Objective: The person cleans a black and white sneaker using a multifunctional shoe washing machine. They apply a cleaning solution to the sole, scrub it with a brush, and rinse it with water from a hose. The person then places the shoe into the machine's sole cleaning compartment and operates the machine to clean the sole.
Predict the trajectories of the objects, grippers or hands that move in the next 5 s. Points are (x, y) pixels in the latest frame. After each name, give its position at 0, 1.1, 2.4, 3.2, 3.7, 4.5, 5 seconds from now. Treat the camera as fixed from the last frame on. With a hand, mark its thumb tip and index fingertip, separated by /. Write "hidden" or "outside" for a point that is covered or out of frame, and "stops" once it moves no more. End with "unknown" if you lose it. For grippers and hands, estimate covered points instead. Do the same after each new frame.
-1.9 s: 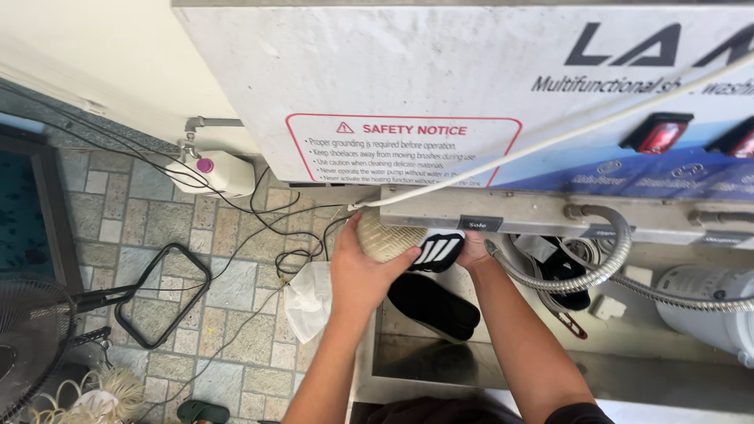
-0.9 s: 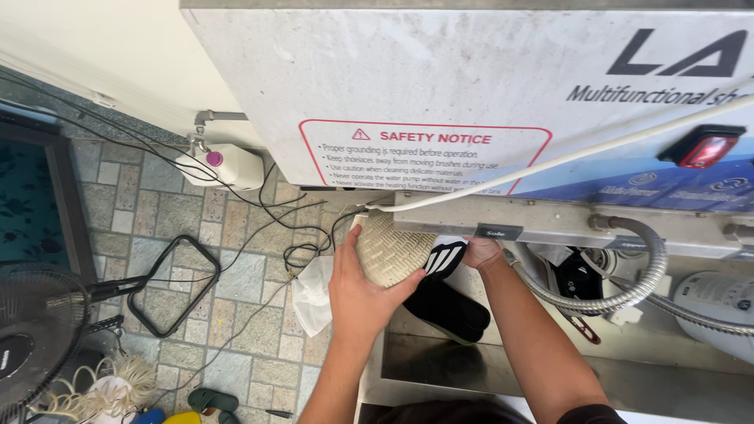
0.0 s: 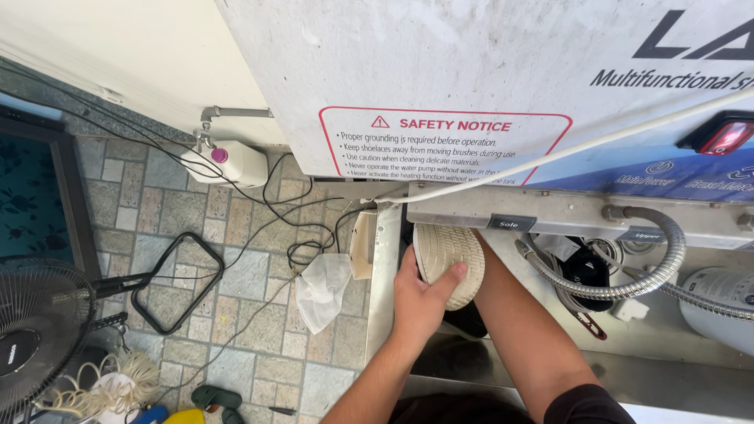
black sneaker with white stripes and cream sole: (448, 253) (482, 295) (447, 263) (456, 268) (505, 297) (485, 289) (472, 276)
left hand: (461, 267)/(447, 246) (430, 226)/(447, 223) (423, 228)/(430, 216) (431, 241)/(439, 227) (467, 288)/(480, 260) (473, 247)/(465, 223) (470, 230)/(460, 212)
right hand: (467, 194)/(434, 186) (505, 304)/(497, 268) (459, 264)/(455, 226) (468, 273)/(464, 230) (537, 330)/(511, 276) (510, 303)/(486, 260) (493, 288)/(467, 248)

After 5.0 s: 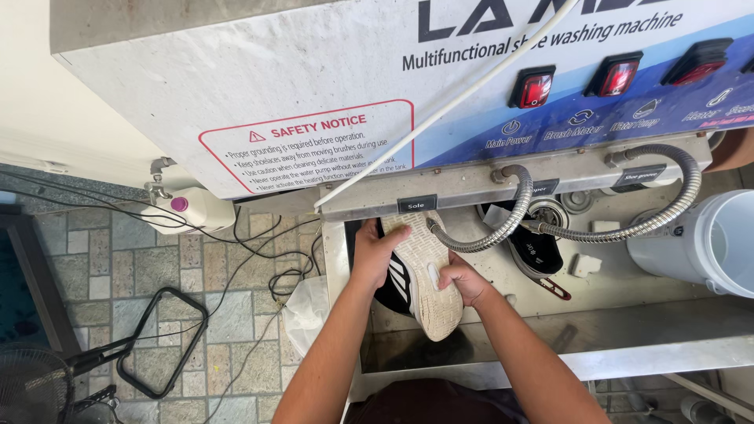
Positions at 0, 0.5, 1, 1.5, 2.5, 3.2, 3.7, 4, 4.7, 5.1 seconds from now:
black sneaker with white stripes and cream sole: (422, 273) (418, 274) (427, 261) (439, 268) (416, 271) (446, 297) (415, 377) outside outside outside
blue spray gun with white bottle: hidden hidden hidden hidden hidden hidden outside outside (170, 216) (398, 423)
left hand: (408, 230)/(400, 215) (412, 227)/(406, 214) (422, 244)/(398, 231) (431, 226)/(412, 208) (356, 286)/(363, 256) (437, 365)/(387, 312) (433, 381)/(371, 345) outside outside outside
right hand: (445, 282)/(419, 249) (440, 283)/(414, 251) (431, 291)/(446, 221) (435, 269)/(442, 217) (472, 295)/(487, 237) (498, 279)/(482, 219) (445, 355)/(415, 325) outside (240, 205)/(221, 172) outside

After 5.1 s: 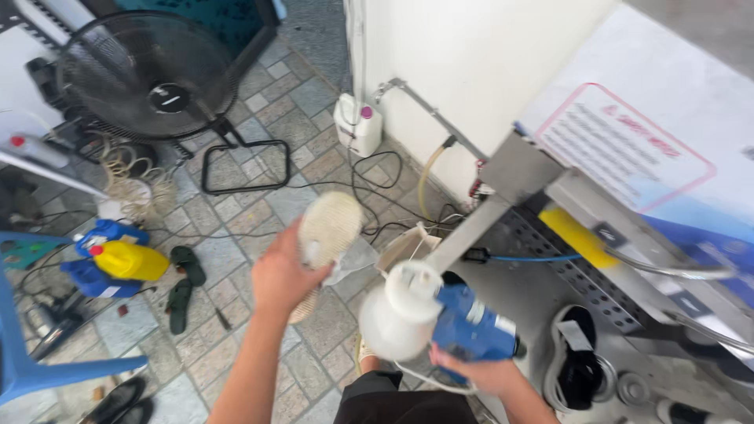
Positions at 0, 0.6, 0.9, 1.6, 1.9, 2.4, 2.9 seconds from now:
black sneaker with white stripes and cream sole: (322, 245) (432, 275) (435, 275) (433, 268) (432, 268) (435, 270) (475, 302)
blue spray gun with white bottle: (454, 322) (551, 405) (554, 399) (550, 392) (544, 387) (557, 394) outside
left hand: (332, 268)/(299, 220) (446, 294)/(431, 248) (440, 295)/(425, 252) (442, 298)/(420, 244) (442, 297)/(419, 244) (442, 293)/(421, 249) (478, 274)/(474, 290)
right hand: (437, 358)/(437, 347) outside/(542, 420) outside/(546, 413) (535, 418)/(538, 403) (531, 417)/(537, 402) (534, 422)/(539, 409) outside

